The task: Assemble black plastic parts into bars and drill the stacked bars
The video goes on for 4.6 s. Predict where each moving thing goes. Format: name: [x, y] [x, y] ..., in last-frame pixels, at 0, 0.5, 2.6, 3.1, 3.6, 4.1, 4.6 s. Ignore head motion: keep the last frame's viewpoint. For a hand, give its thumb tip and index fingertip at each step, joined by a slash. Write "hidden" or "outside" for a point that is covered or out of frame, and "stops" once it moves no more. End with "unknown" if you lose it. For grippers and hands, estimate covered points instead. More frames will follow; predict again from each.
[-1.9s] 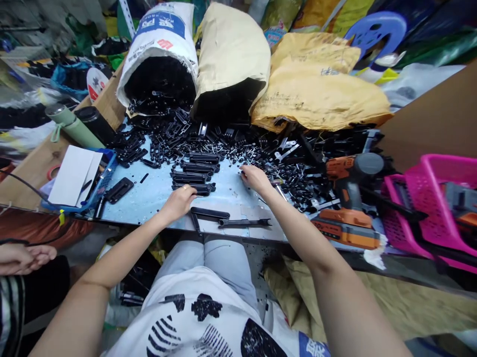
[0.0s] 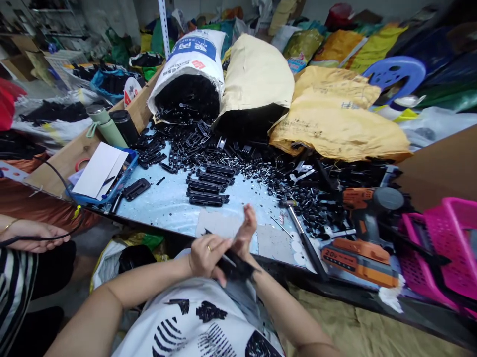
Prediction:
orange and gray cordless drill: [367, 233] [367, 233] [236, 147] [230, 154] [220, 167] [215, 183] hidden
hinged black plastic bar: [233, 262] [206, 222] [206, 222] [206, 222] hidden hidden hidden
left hand: [223, 286]/[230, 242] [228, 170]/[208, 146] [246, 202]/[233, 182] [246, 203]/[233, 181] [236, 219]/[228, 199] [234, 218]/[228, 200] [230, 212]/[221, 193]
right hand: [251, 243]/[253, 214] [264, 244]/[286, 232] [221, 159]/[224, 155] [220, 172]/[223, 169] [210, 184]/[212, 179] [204, 201]/[207, 196] unknown

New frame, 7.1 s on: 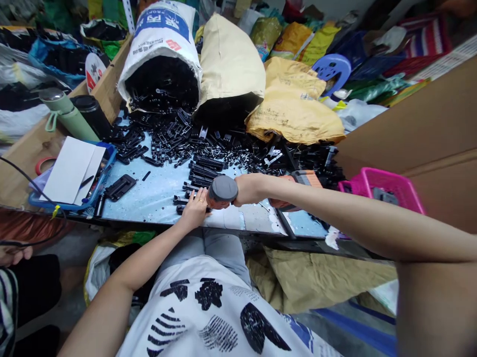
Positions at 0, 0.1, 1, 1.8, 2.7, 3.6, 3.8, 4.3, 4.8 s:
orange and gray cordless drill: [253, 190] [259, 196] hidden [318, 200] stops
stack of black plastic bars: [199, 184] [199, 184] [199, 184] [203, 187] [204, 196] [130, 280] [135, 278] hidden hidden
left hand: [210, 214]/[209, 196] [210, 213]/[209, 194] [189, 206]/[187, 201] [181, 202]/[174, 192] [196, 197]/[199, 201] [120, 269]/[123, 271] [133, 268]/[124, 271] [184, 239]/[182, 227] [202, 246]/[197, 222]

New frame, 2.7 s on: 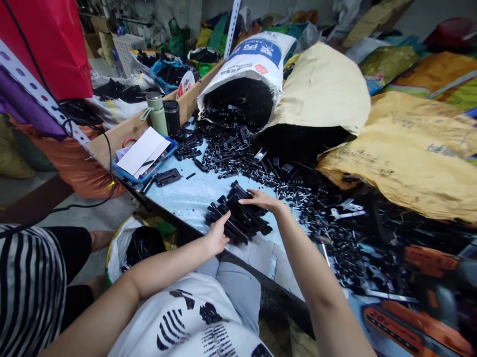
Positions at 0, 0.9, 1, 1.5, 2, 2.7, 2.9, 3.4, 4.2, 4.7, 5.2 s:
stack of black plastic bars: [238, 215] [143, 255] [147, 255] hidden hidden hidden hidden hidden hidden hidden hidden
hinged black plastic bar: hidden hidden hidden hidden hidden hidden hidden hidden [147, 250] [219, 253] [232, 271]
left hand: [230, 212]/[231, 218] [141, 240]/[142, 243] [149, 246]/[142, 244] [202, 247]/[204, 234] [222, 262]/[226, 236] [200, 173]/[199, 167] [176, 213]/[178, 209] [148, 239]/[145, 245] [150, 250]/[152, 243] [223, 240]/[225, 233] [248, 236]/[239, 237]
right hand: [238, 201]/[242, 192] [143, 263]/[156, 234] [166, 271]/[165, 254] [226, 279]/[225, 277] [241, 263]/[238, 261] [310, 249]/[313, 252] [291, 243]/[298, 243] [276, 246]/[282, 245] [275, 232]/[289, 225] [223, 223]/[223, 218] [259, 244]/[262, 244]

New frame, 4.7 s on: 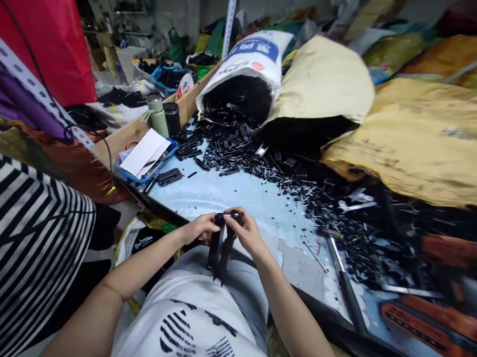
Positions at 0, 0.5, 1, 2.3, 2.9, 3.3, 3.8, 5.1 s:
hinged black plastic bar: [221, 248] [234, 265] [227, 256] [260, 237] [257, 233] [264, 236] [257, 234] [263, 236]
left hand: [224, 234]/[226, 228] [249, 229]/[240, 231] [238, 215]/[234, 214] [253, 243]/[251, 225] [253, 241]/[256, 223] [251, 240]/[254, 225] [249, 241]/[253, 225] [250, 232]/[254, 225]
right hand: [223, 217]/[224, 214] [261, 237]/[265, 238] [240, 271]/[250, 262] [269, 245]/[282, 249] [272, 230]/[269, 225] [301, 227]/[298, 227] [273, 238]/[269, 231] [327, 259]/[330, 264]

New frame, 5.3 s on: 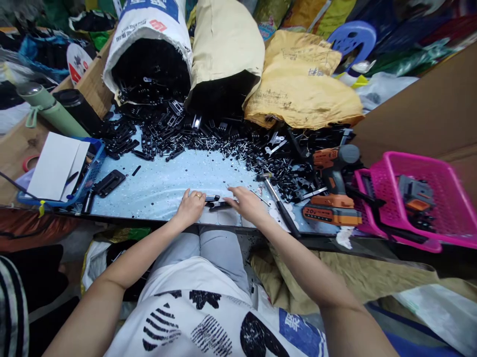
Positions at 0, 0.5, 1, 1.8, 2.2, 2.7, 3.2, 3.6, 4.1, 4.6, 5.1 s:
hammer with black grip: [279, 203] [279, 203] [279, 203] [279, 203] [279, 203] [279, 203] [279, 203] [279, 203] [279, 203] [278, 202] [234, 203]
hinged black plastic bar: [215, 203] [217, 188] [206, 179] [201, 177] [201, 181] [197, 180] [197, 176] [197, 179] [196, 179] [212, 198] [210, 200]
left hand: [205, 202]/[207, 195] [214, 201]/[213, 188] [205, 199]/[198, 183] [201, 199]/[194, 181] [201, 202]/[194, 185] [198, 201]/[193, 184] [195, 199]/[188, 180] [196, 200]/[191, 183] [195, 200]/[189, 182] [200, 199]/[202, 197] [194, 207]/[203, 200]
right hand: [229, 197]/[232, 191] [218, 192]/[218, 196] [215, 199]/[215, 186] [209, 184]/[207, 190] [206, 193]/[206, 189] [202, 192]/[205, 190] [204, 180]/[202, 195] [201, 185]/[201, 194] [201, 185]/[201, 195] [275, 197]/[281, 198] [238, 206]/[240, 216]

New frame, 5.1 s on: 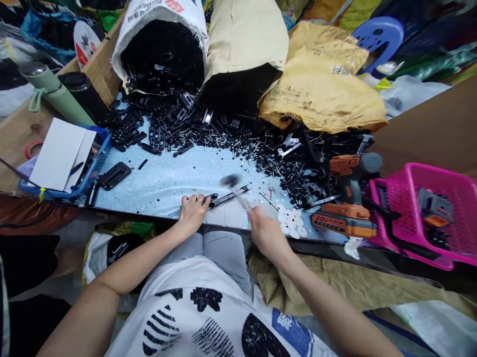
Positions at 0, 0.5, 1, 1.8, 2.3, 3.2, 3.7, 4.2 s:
hammer with black grip: [249, 208] [262, 203] [297, 206] [297, 206] [297, 206] [297, 206] [291, 208] [294, 211]
left hand: [201, 206]/[211, 199] [200, 207]/[210, 199] [202, 202]/[202, 201] [204, 216]/[208, 195] [203, 204]/[208, 203] stops
right hand: [252, 210]/[252, 220] [261, 206]/[261, 217] [222, 192]/[230, 201] [214, 199]/[220, 206] [243, 160]/[240, 160] [210, 201]/[219, 201] [289, 205]/[294, 204] [218, 201]/[222, 200]

